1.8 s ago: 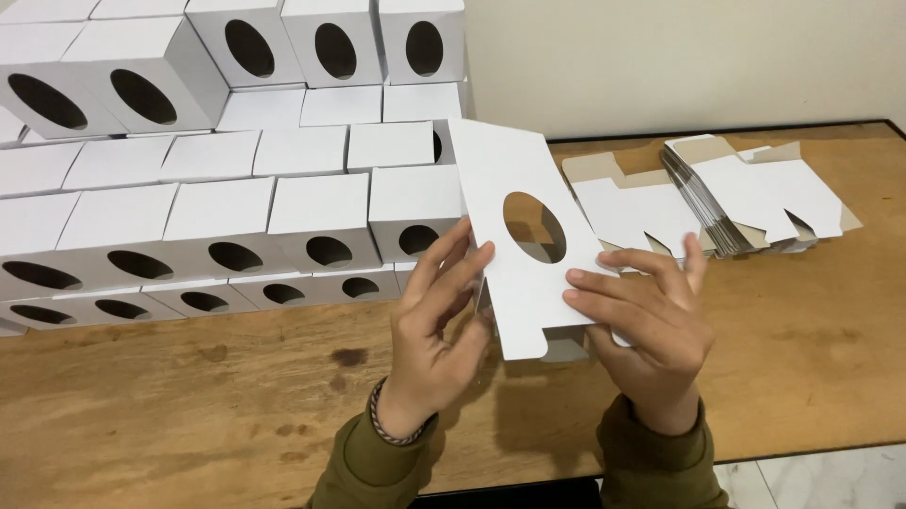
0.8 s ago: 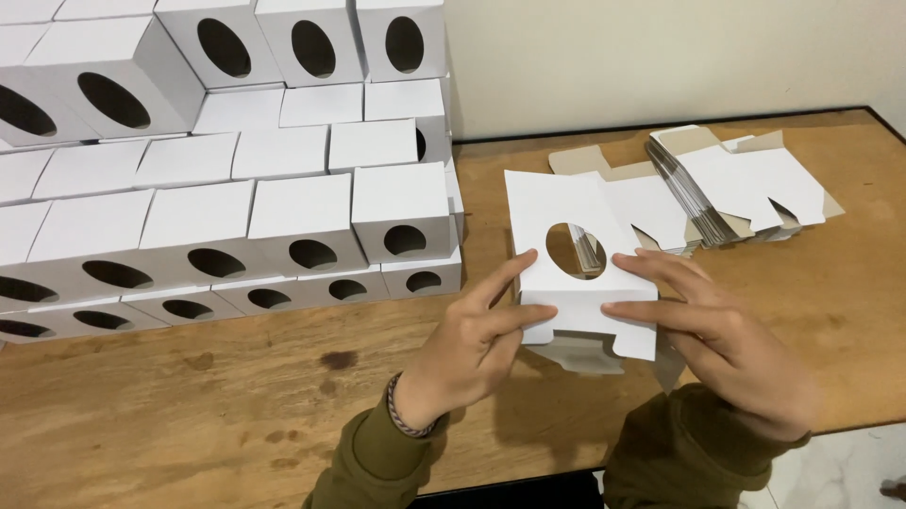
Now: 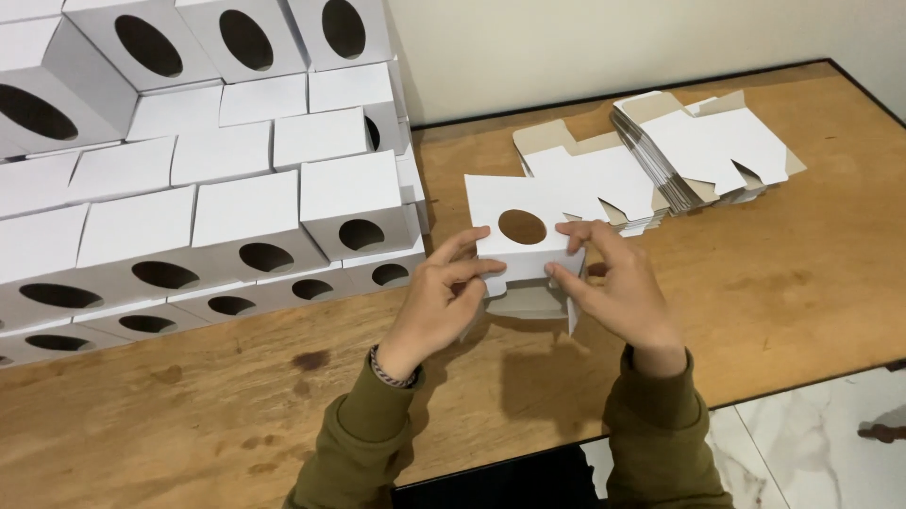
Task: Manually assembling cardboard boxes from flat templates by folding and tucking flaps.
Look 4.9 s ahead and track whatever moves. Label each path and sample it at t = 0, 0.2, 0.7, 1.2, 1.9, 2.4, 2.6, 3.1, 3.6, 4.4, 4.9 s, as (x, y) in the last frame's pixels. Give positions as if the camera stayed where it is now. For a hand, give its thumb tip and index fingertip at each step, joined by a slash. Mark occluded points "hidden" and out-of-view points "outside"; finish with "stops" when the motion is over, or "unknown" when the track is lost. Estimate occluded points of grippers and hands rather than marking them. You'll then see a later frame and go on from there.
white cardboard box with oval window: (525, 250) (524, 258) (512, 274) (520, 269) (510, 281) (503, 277) (505, 276) (502, 278) (493, 274) (506, 277) (511, 273)
left hand: (474, 280)/(506, 266) (480, 280)/(499, 270) (489, 294)/(493, 279) (509, 275)/(501, 249) (497, 279)/(478, 234) (491, 285)/(473, 241) (499, 286)/(477, 240) (492, 286)/(462, 243) (496, 284)/(445, 238) (487, 288)/(447, 235) (496, 293)/(456, 239)
right hand: (553, 274)/(567, 260) (545, 275)/(558, 255) (540, 276)/(535, 262) (518, 308)/(566, 248) (553, 299)/(530, 284) (535, 284)/(526, 287) (536, 287)/(522, 289) (545, 289)/(526, 284) (540, 297)/(523, 299) (560, 323)/(541, 311) (537, 303)/(565, 328)

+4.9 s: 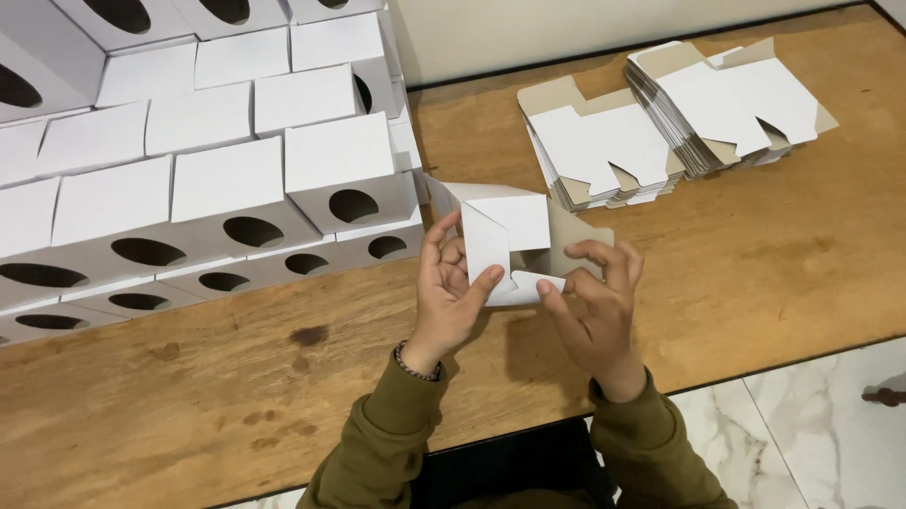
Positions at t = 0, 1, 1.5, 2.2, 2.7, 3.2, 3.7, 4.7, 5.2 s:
white cardboard box with oval window: (512, 246) (505, 240) (530, 226) (520, 260) (515, 260) (516, 265) stops
left hand: (497, 268)/(453, 210) (500, 268)/(415, 216) (512, 271)/(460, 229) (493, 318)/(480, 225) (487, 312)/(482, 228) (485, 318)/(483, 229) (480, 317)/(491, 248) (481, 315)/(490, 246) (488, 312)/(492, 256)
right hand: (541, 278)/(571, 304) (485, 306)/(523, 258) (535, 295)/(572, 241) (592, 290)/(578, 242) (536, 272)/(524, 247) (520, 268)/(525, 255) (536, 265)/(523, 263) (535, 252)/(532, 250) (528, 261)/(529, 259)

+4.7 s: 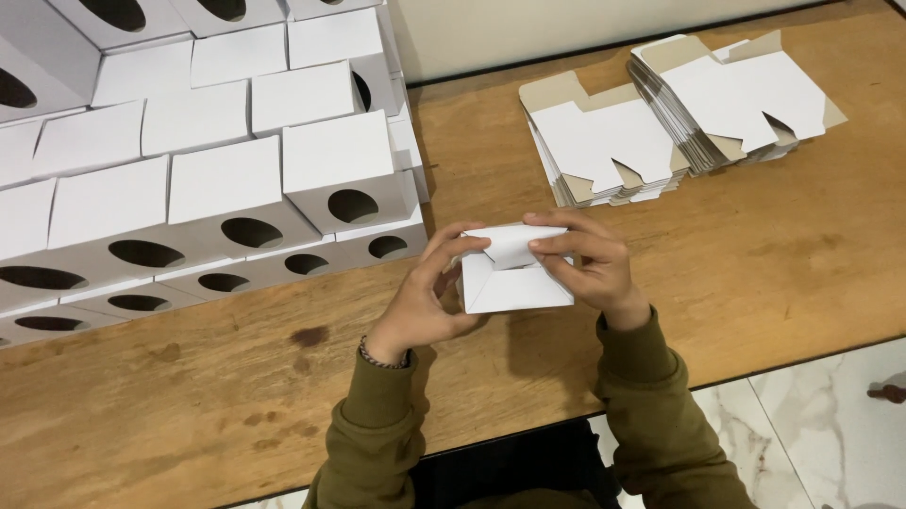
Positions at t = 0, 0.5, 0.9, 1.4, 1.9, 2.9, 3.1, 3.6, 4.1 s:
white cardboard box with oval window: (517, 267) (517, 269) (514, 266) (507, 265) (505, 244) (524, 248) stops
left hand: (483, 316)/(491, 246) (489, 313)/(493, 257) (485, 310)/(489, 255) (486, 264)/(480, 233) (478, 251)/(473, 233) (481, 303)/(453, 227) (478, 300)/(458, 231) (481, 304)/(471, 238) (473, 302)/(479, 241)
right hand: (537, 251)/(534, 250) (530, 261)/(531, 259) (528, 253)/(530, 237) (521, 260)/(523, 244) (539, 244)/(554, 184) (561, 300)/(581, 196) (560, 297)/(575, 205) (567, 248)/(547, 195) (563, 243)/(558, 200)

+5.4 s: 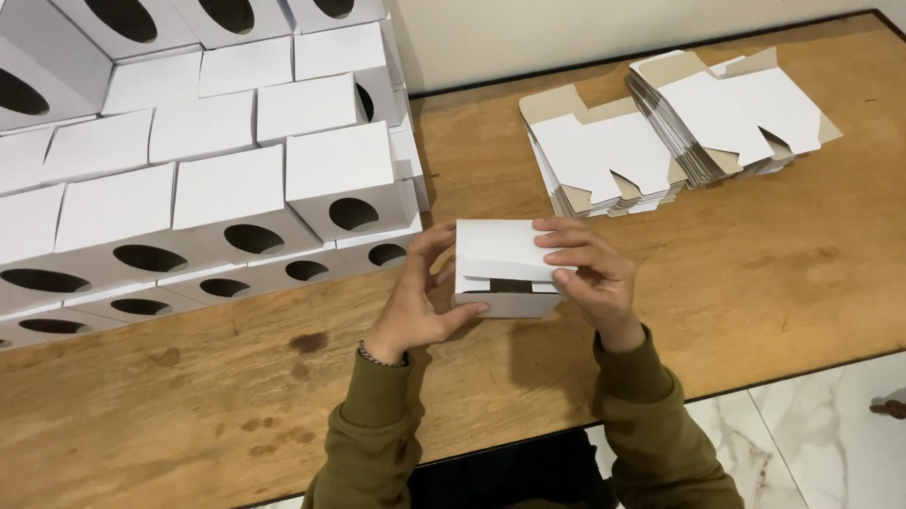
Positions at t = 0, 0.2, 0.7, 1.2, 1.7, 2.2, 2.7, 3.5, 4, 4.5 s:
white cardboard box with oval window: (508, 266) (507, 265) (499, 268) (496, 267) (498, 271) (491, 271) (488, 273) (500, 254) stops
left hand: (486, 308)/(451, 241) (481, 307)/(456, 232) (472, 309)/(454, 240) (481, 304)/(481, 248) (480, 305)/(483, 245) (475, 306)/(476, 248) (474, 308)/(476, 254) (474, 290)/(466, 262) stops
right hand: (553, 278)/(546, 264) (544, 279)/(540, 269) (530, 292)/(526, 286) (504, 289)/(513, 289) (497, 280)/(495, 277) (495, 278)/(491, 273) (490, 281)/(485, 279) (542, 273)/(534, 258) (534, 270)/(530, 262) (516, 276)/(525, 267)

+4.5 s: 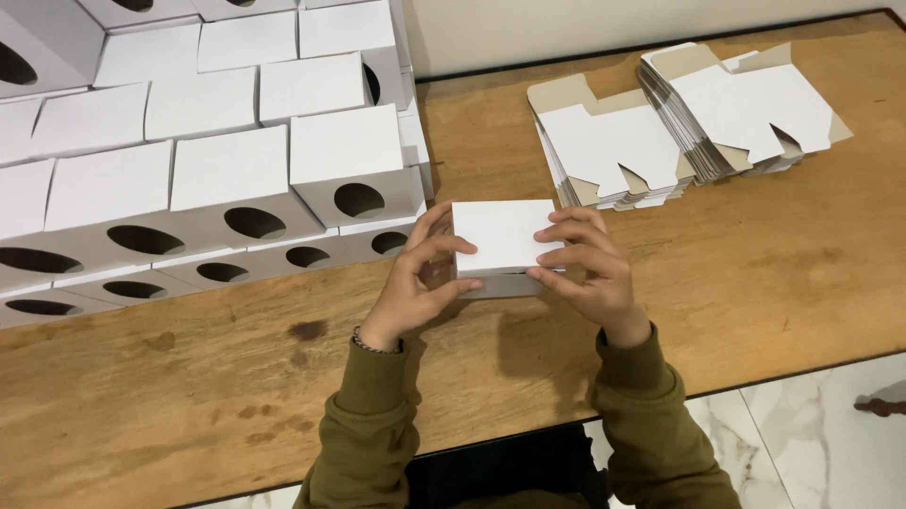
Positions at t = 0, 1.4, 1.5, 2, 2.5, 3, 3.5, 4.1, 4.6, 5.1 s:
white cardboard box with oval window: (505, 247) (529, 226) (536, 259) (441, 207) (173, 26) (159, 17) (153, 13) (117, 19) (115, 19) (113, 28)
white cardboard box with oval window: (35, 42) (35, 42) (35, 42) (35, 42) (35, 42) (35, 42) (35, 42) outside outside outside
left hand: (479, 285)/(472, 254) (471, 275)/(446, 201) (437, 241)/(447, 198) (333, 252)/(335, 216) (58, 75)/(47, 59) (66, 52)/(61, 46) (58, 42)/(52, 41) (24, 48)/(13, 47) (31, 53)/(13, 49) (76, 45)/(65, 38)
right hand: (527, 269)/(537, 260) (513, 297)/(581, 200) (558, 337)/(578, 212) (508, 278)/(511, 212) (162, 59)/outside (156, 30)/outside (136, 22)/outside (102, 29)/outside (103, 32)/outside (216, 42)/(216, 2)

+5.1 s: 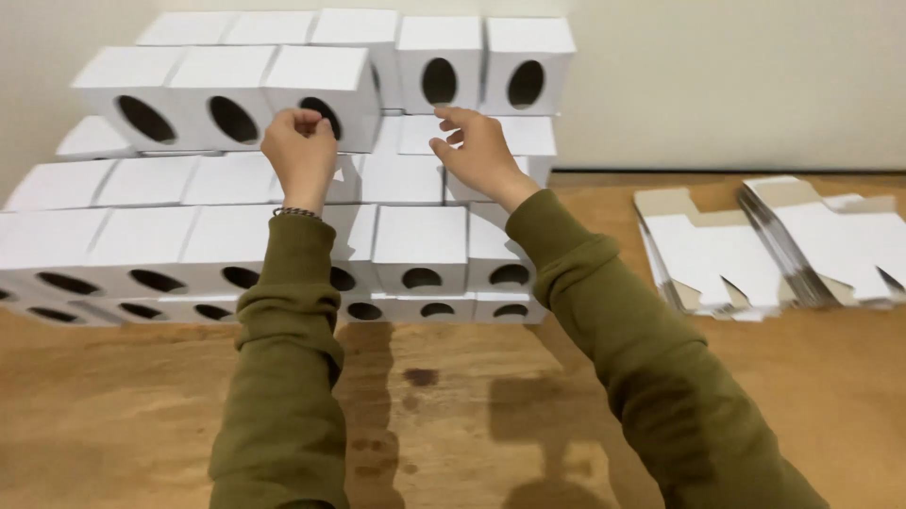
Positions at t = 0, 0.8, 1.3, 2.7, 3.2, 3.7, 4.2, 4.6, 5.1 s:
white cardboard box template with oval window: (708, 250) (700, 246) (737, 229) (644, 244) (632, 279) (651, 275) (625, 255) (625, 248) (613, 240)
left hand: (324, 126)/(319, 120) (714, 290)/(682, 260) (717, 284)/(678, 237) (583, 333)/(631, 314) (570, 373)/(633, 364) (581, 371)/(652, 379) (599, 377)/(651, 367) (582, 381)/(647, 351) (600, 329)/(615, 317)
right hand: (436, 142)/(440, 113) (730, 297)/(745, 284) (775, 287)/(782, 274) (704, 357)/(722, 328) (706, 386)/(705, 385) (760, 366)/(738, 378) (694, 360)/(723, 340) (686, 340)/(718, 323) (667, 319)/(684, 313)

